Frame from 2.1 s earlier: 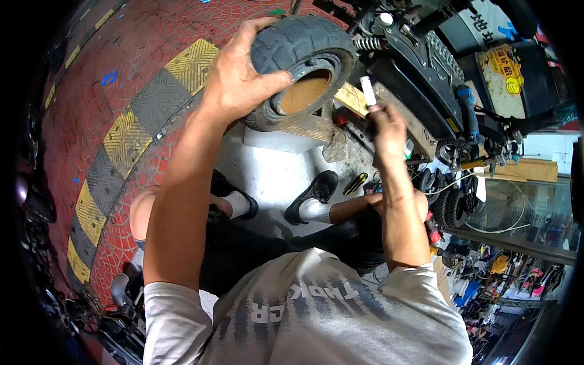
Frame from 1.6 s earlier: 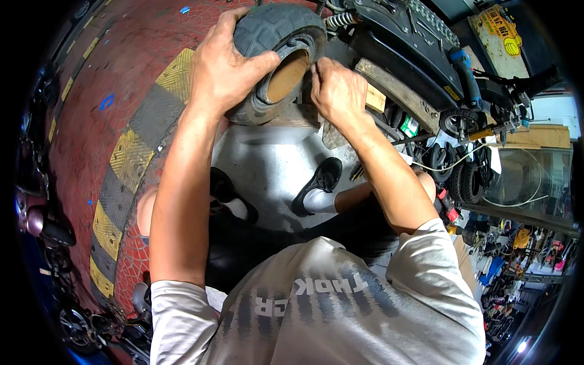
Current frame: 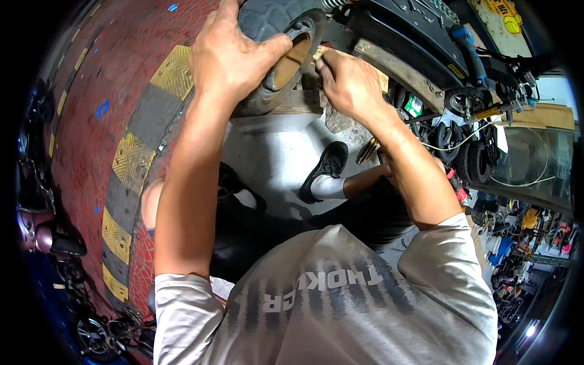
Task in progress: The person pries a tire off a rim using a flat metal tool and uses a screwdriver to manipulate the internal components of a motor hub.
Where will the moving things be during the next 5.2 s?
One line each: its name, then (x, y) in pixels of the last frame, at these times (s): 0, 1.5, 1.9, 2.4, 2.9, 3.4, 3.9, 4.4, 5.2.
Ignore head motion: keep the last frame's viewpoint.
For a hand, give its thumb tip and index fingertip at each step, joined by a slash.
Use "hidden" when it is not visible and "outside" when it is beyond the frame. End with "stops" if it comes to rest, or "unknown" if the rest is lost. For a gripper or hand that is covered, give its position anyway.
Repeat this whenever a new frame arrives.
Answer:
flat metal tool: (319, 55) (324, 43) (311, 38) (306, 61) (294, 82) (317, 66) (307, 69) (296, 84) (323, 71)
left hand: (281, 38)/outside (287, 29)/outside (286, 30)/outside (291, 30)/outside (289, 29)/outside (292, 31)/outside (295, 29)/outside (301, 27)/outside (301, 12)/outside
right hand: (321, 65)/(329, 70) (332, 55)/(329, 44) (324, 57)/(319, 36) (315, 80)/(314, 73) (297, 88)/(288, 94) (326, 76)/(323, 68) (315, 82)/(320, 74) (300, 83)/(297, 92) (327, 67)/(325, 84)

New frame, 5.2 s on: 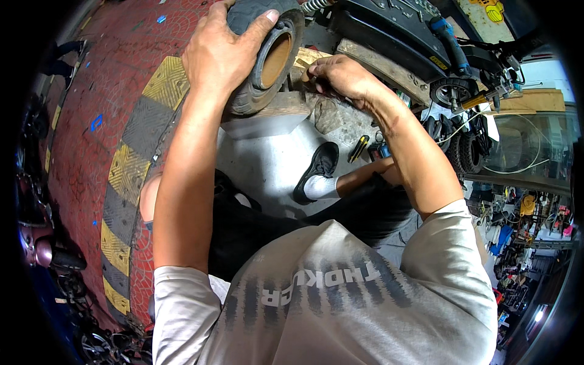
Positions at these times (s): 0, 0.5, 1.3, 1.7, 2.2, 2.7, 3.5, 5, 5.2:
flat metal tool: (307, 71) (289, 71) (270, 77) (274, 61) (270, 46) (285, 37) (294, 52) (296, 65) (289, 52)
left hand: (281, 17)/(231, 4) (274, 14)/(230, 4) (273, 14)/(226, 5) (274, 15)/(227, 4) (266, 13)/(224, 6) (268, 12)/(228, 4) (275, 15)/(231, 4) stops
right hand: (310, 68)/(310, 84) (300, 75)/(301, 67) (284, 75)/(287, 74) (282, 63)/(285, 56) (279, 43)/(283, 39) (289, 39)/(288, 46) (295, 49)/(292, 58) (310, 73)/(318, 71) (306, 54)/(312, 47)

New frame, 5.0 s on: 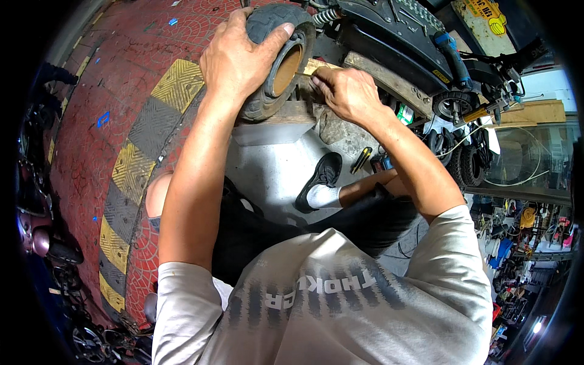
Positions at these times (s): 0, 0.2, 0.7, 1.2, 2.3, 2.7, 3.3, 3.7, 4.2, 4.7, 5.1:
black scooter tire with rusty rim: (278, 60) (278, 61) (275, 63) (276, 67) (284, 57) (282, 56) (285, 52) (287, 52) (286, 54) (290, 54) (293, 53)
flat metal tool: (306, 76) (299, 63) (303, 45) (304, 56) (288, 97) (283, 98) (274, 99) (279, 103) (280, 104) (288, 109) (290, 109)
left hand: (294, 29)/(251, 10) (292, 29)/(250, 10) (283, 26)/(245, 9) (287, 27)/(251, 10) (296, 28)/(254, 13) (290, 32)/(250, 13) (284, 27)/(251, 13) (289, 30)/(251, 13) (290, 30)/(253, 12) (295, 37)/(258, 11) (300, 40)/(262, 12)
right hand: (318, 84)/(326, 82) (316, 65)/(321, 59) (313, 57)/(315, 47) (301, 61)/(306, 66) (285, 92)/(289, 100) (282, 96)/(285, 110) (272, 97)/(278, 103) (271, 88)/(275, 109) (265, 84)/(270, 111) (267, 92)/(272, 113) (269, 95)/(281, 121)

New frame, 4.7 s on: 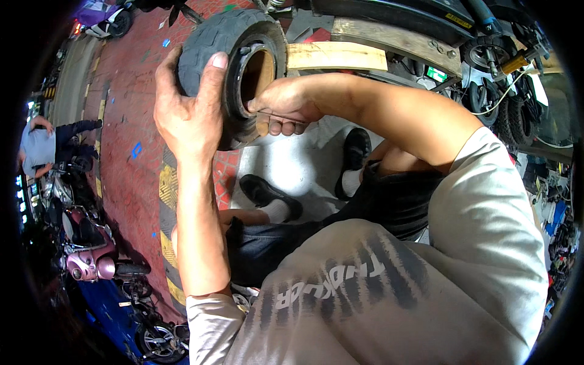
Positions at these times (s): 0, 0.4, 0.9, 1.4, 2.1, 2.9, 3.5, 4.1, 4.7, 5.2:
black scooter tire with rusty rim: (234, 75) (233, 71) (237, 65) (237, 64) (207, 98) (159, 101) hidden hidden (173, 116) (205, 106)
flat metal tool: (276, 117) (277, 117) (279, 116) (273, 113) (282, 139) (206, 151) (200, 116) (209, 126) (274, 157) (357, 42)
left hand: (222, 58)/(179, 48) (229, 59)/(183, 47) (237, 59)/(186, 46) (239, 60)/(188, 48) (212, 59)/(175, 53) (242, 49)/(205, 44) (238, 45)/(204, 42) (249, 46)/(210, 38) (209, 65)/(170, 57) (201, 108)/(163, 71)
right hand: (246, 109)/(260, 127) (251, 109)/(268, 136) (253, 111)/(273, 126) (255, 111)/(278, 117) (286, 135)/(323, 150) (199, 138)/(215, 160) (195, 115)/(202, 113) (204, 130)/(209, 124) (278, 167)/(293, 160) (350, 48)/(353, 53)

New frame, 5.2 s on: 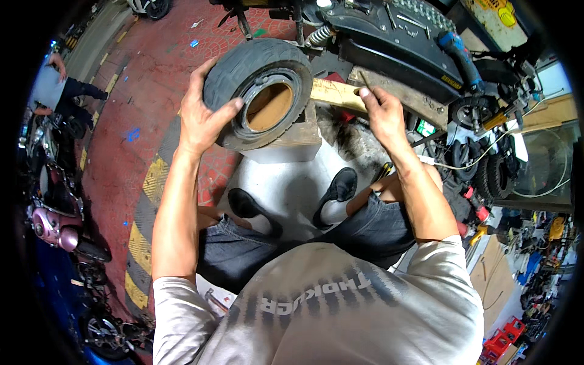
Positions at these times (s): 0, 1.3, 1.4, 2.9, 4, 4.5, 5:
black scooter tire with rusty rim: (259, 93) (340, 131) (347, 136) (357, 133) stops
flat metal tool: (369, 87) (362, 90) (369, 95) (382, 97) hidden (311, 63) (303, 69)
rusty motor stator with axle: (253, 61) (253, 61) (253, 61) (257, 60) (259, 77) (273, 70) (276, 71)
light wooden plank: (336, 94) (336, 94) (336, 94) (324, 93) (306, 93) stops
left hand: (241, 100)/(217, 59) (312, 145)/(323, 85) (319, 144)/(331, 90) (251, 55)/(260, 61) (268, 93)/(266, 105) (280, 83)/(281, 96) (277, 84)/(283, 102)
right hand: (363, 90)/(363, 95) (370, 136)/(376, 89) (378, 139)/(384, 96) (372, 99)/(378, 102) (305, 51)/(311, 51) (309, 65)/(317, 62) (304, 73)/(307, 65)

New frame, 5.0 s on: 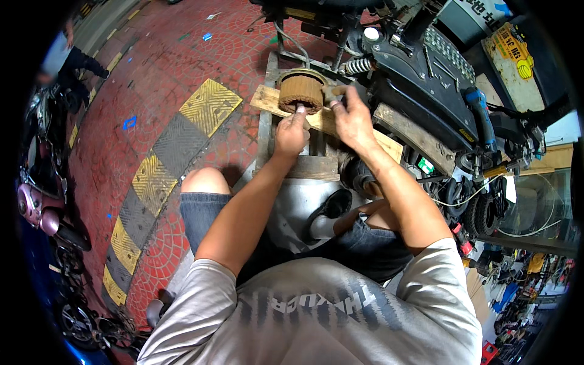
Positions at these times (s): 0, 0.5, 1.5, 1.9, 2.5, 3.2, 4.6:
flat metal tool: (333, 97) (316, 105) (316, 99) (318, 93) (316, 91) (312, 100) (313, 97)
right hand: (333, 102)/(337, 93) (314, 110)/(320, 99) (319, 104)/(318, 96) (318, 101)/(319, 93) (317, 99)/(316, 89) stops

